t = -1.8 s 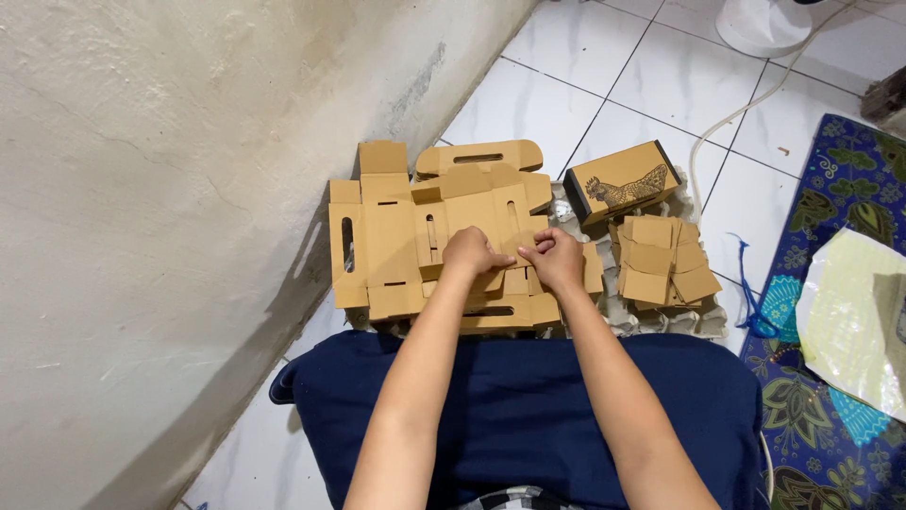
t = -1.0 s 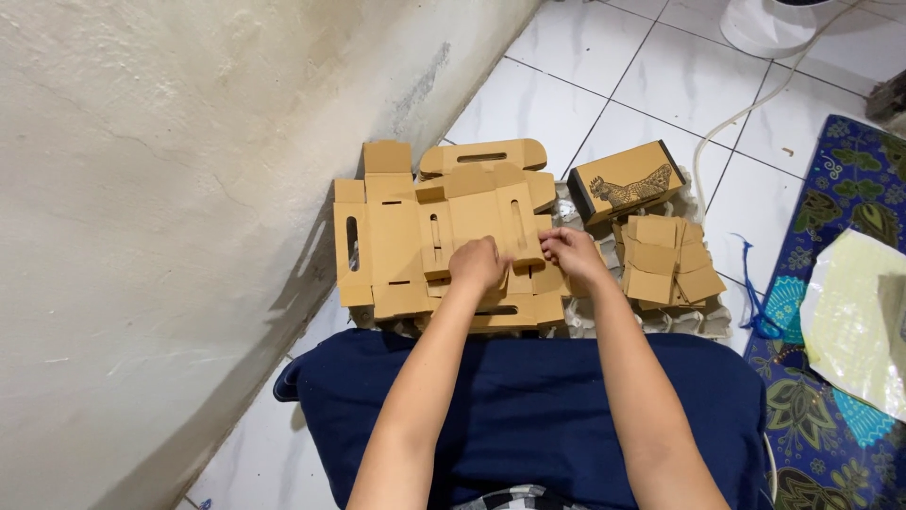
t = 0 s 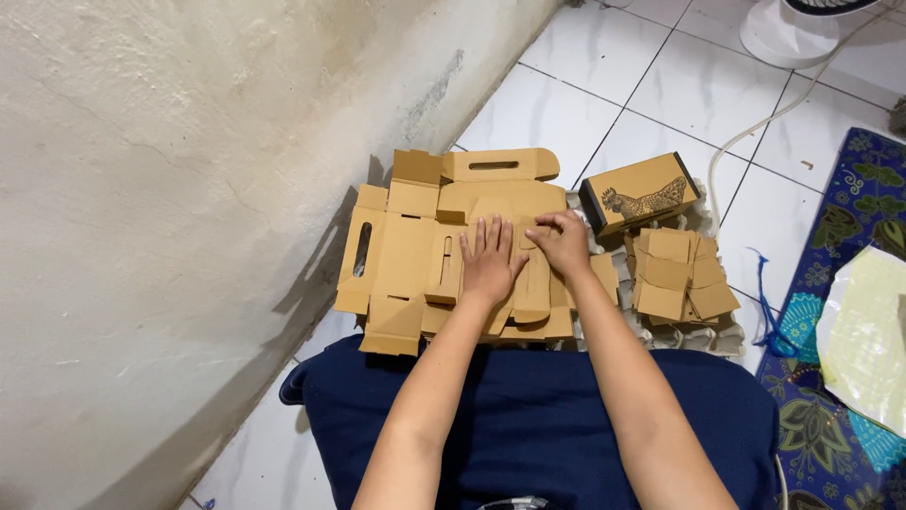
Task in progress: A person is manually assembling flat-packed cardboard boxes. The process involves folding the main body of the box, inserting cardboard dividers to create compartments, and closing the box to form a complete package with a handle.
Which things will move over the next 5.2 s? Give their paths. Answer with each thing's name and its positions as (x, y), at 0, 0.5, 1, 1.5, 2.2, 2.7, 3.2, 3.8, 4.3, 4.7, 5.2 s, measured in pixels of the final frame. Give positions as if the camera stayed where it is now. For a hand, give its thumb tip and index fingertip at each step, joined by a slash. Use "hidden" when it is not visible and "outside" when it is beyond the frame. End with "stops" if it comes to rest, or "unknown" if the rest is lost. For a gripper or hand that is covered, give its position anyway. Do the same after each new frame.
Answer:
brown die-cut cardboard box with handle slots: (450, 262) (452, 260) (455, 259) (453, 262) (452, 263) (454, 265) (453, 264) (454, 259) (452, 258) (454, 250) (472, 241)
left hand: (527, 253)/(509, 224) (528, 253)/(522, 236) (531, 263)/(485, 236) (516, 266)/(478, 234) (499, 273)/(481, 231) (514, 264)/(482, 238) (515, 263)/(482, 244) (515, 258)/(496, 236) (514, 258)/(493, 229) (481, 236)/(473, 223) (427, 196)/(414, 185)
right hand: (526, 234)/(535, 220) (540, 227)/(541, 219) (560, 198)/(562, 178) (499, 222)/(507, 194) (503, 249)/(486, 234) (526, 250)/(521, 246) (523, 263)/(507, 250) (523, 274)/(533, 249) (529, 299)/(557, 274) (531, 265)/(546, 249) (569, 177)/(565, 164)

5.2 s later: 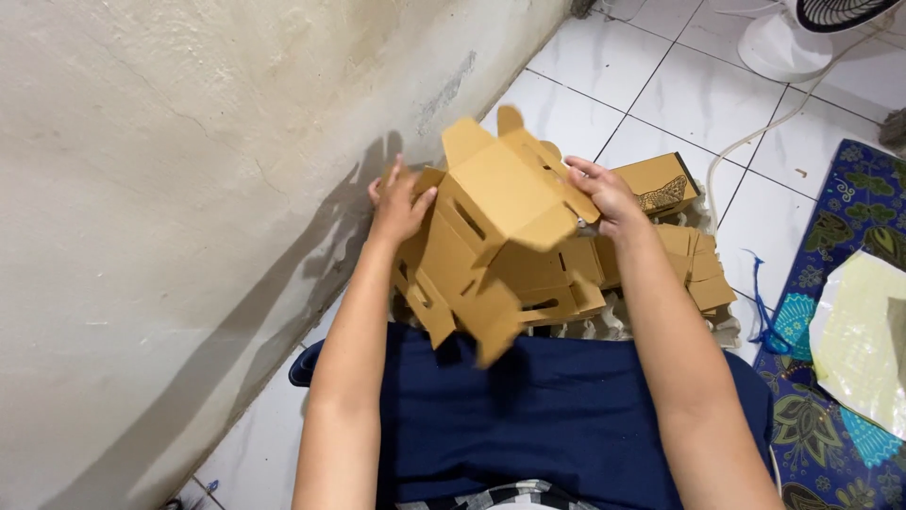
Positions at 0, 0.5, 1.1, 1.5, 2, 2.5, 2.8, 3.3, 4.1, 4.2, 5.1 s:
left hand: (436, 189)/(424, 180) (429, 197)/(424, 192) (453, 235)/(440, 204) (484, 257)/(477, 230) (503, 259)/(494, 237) (481, 270)/(463, 242) (503, 274)/(483, 249) (547, 317)/(523, 277) (544, 306)/(537, 256) (546, 300)/(542, 256) (531, 289)/(546, 254)
right hand: (574, 173)/(570, 161) (532, 251)/(558, 222) (561, 211)/(567, 189) (485, 255)/(491, 226) (501, 255)/(508, 231) (546, 259)/(558, 230) (589, 255)/(594, 244) (564, 293)/(570, 289) (540, 255)/(539, 253) (541, 255)/(542, 254) (544, 202)/(546, 189)

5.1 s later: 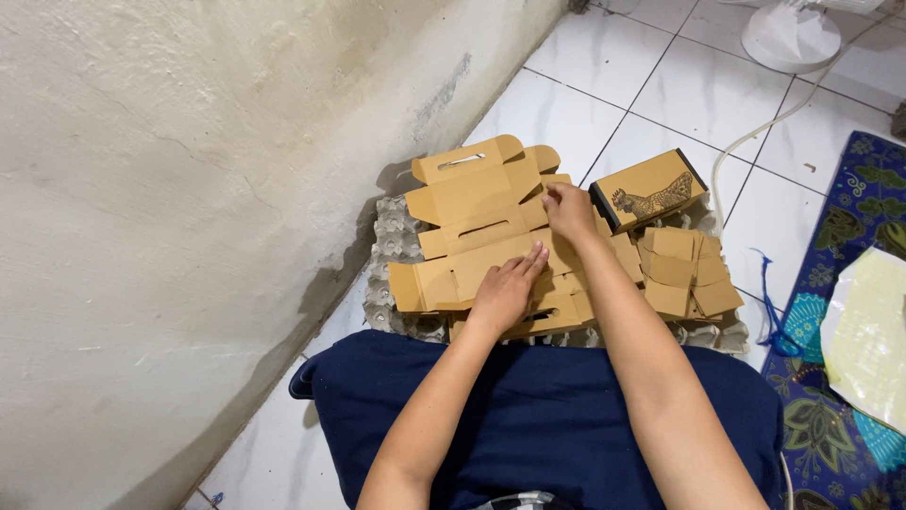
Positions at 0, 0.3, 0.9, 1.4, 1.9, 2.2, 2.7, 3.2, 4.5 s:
brown die-cut cardboard box with handle slots: (484, 234) (483, 233) (486, 233) (480, 233) (478, 232) (479, 225) (486, 223) (524, 208) (524, 212)
left hand: (531, 288)/(546, 252) (555, 286)/(544, 252) (547, 271)/(542, 250) (536, 262)/(522, 239) (528, 252)/(530, 246) (527, 251)/(528, 242) (529, 261)/(536, 243) (520, 259)/(541, 246) (505, 262)/(507, 238)
right hand: (544, 198)/(546, 185) (533, 202)/(534, 196) (539, 233)/(537, 228) (534, 241)/(535, 236) (529, 243)/(531, 237) (544, 230)/(540, 222) (567, 199)/(585, 174) (584, 246)/(596, 230) (533, 273)/(538, 263)

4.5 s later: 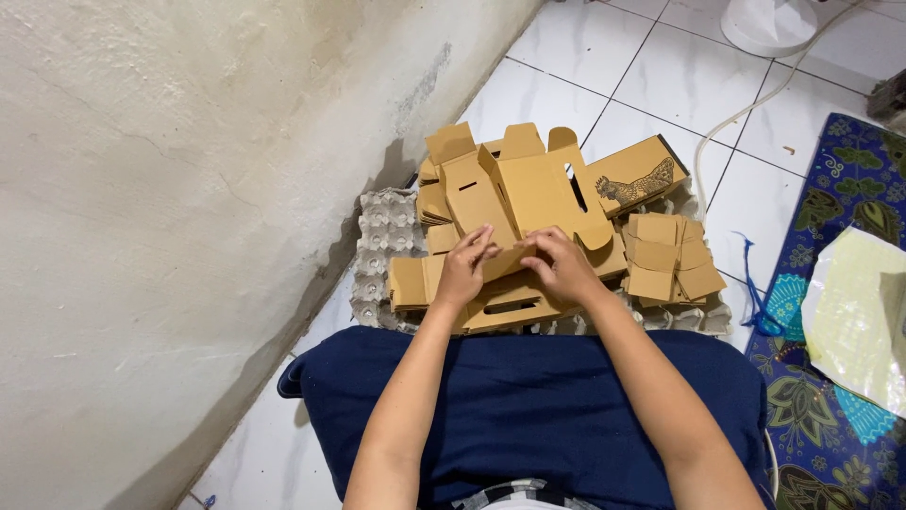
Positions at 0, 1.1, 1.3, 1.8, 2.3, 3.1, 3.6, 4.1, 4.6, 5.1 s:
left hand: (493, 253)/(494, 229) (490, 251)/(467, 215) (492, 252)/(469, 215) (494, 253)/(482, 233) (494, 255)/(489, 248) (493, 251)/(488, 257) (492, 253)/(493, 254) stops
right hand: (520, 263)/(525, 253) (511, 236)/(509, 230) (510, 238)/(504, 227) (490, 247)/(493, 243) (490, 244)/(498, 252) (492, 243)/(501, 254) (501, 241)/(504, 249) (501, 236)/(499, 232) (502, 232)/(499, 228) (502, 234)/(499, 224)

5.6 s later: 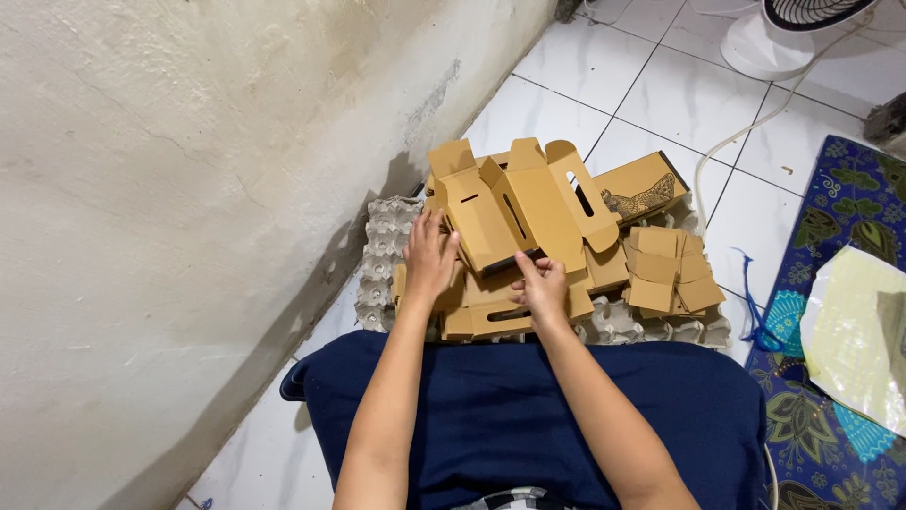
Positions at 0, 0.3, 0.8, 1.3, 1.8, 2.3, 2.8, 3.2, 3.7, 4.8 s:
brown die-cut cardboard box with handle slots: (512, 213) (511, 212) (495, 217) (508, 260) (511, 260) (491, 246) (494, 240) (495, 241) (494, 241) (490, 235)
left hand: (458, 233)/(446, 211) (487, 254)/(481, 259) (467, 237)/(469, 224) (458, 304)/(481, 276) (473, 293)/(486, 286) (491, 286)/(489, 282) (512, 281)/(511, 273) (515, 280)/(517, 274) (514, 279)/(516, 273) (507, 257)/(510, 252)
right hand: (517, 253)/(534, 263) (491, 251)/(541, 259) (551, 224)/(557, 209) (543, 206)/(547, 182) (573, 318)/(561, 298) (532, 280)/(531, 278) (527, 272)/(528, 274) (525, 275)/(526, 275) (546, 326)/(536, 296) (520, 260)/(521, 255)

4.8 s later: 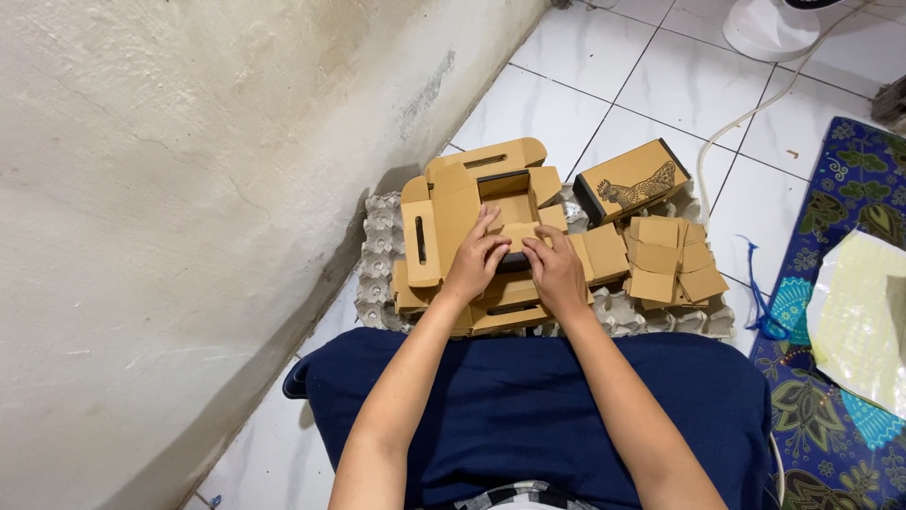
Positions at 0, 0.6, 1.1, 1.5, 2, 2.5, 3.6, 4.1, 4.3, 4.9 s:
brown die-cut cardboard box with handle slots: (491, 224) (494, 223) (495, 223) (495, 223) (496, 228) (496, 225) (514, 240) (508, 238) (509, 238) (509, 212)
left hand: (509, 245)/(512, 241) (520, 277)/(510, 259) (512, 275)/(509, 264) (506, 273)/(509, 262) (505, 269)/(508, 267) (506, 273)/(508, 265) (506, 233)/(487, 211) (568, 299)/(545, 253) (555, 285)/(546, 271) (497, 272)/(491, 259)
right hand: (522, 249)/(524, 243) (520, 269)/(521, 261) (518, 272)/(524, 270) (522, 279)/(525, 273) (530, 282)/(530, 272) (528, 280)/(526, 268) (543, 229)/(565, 181) (543, 203)/(558, 170) (549, 202)/(548, 185) (558, 246)/(567, 222)

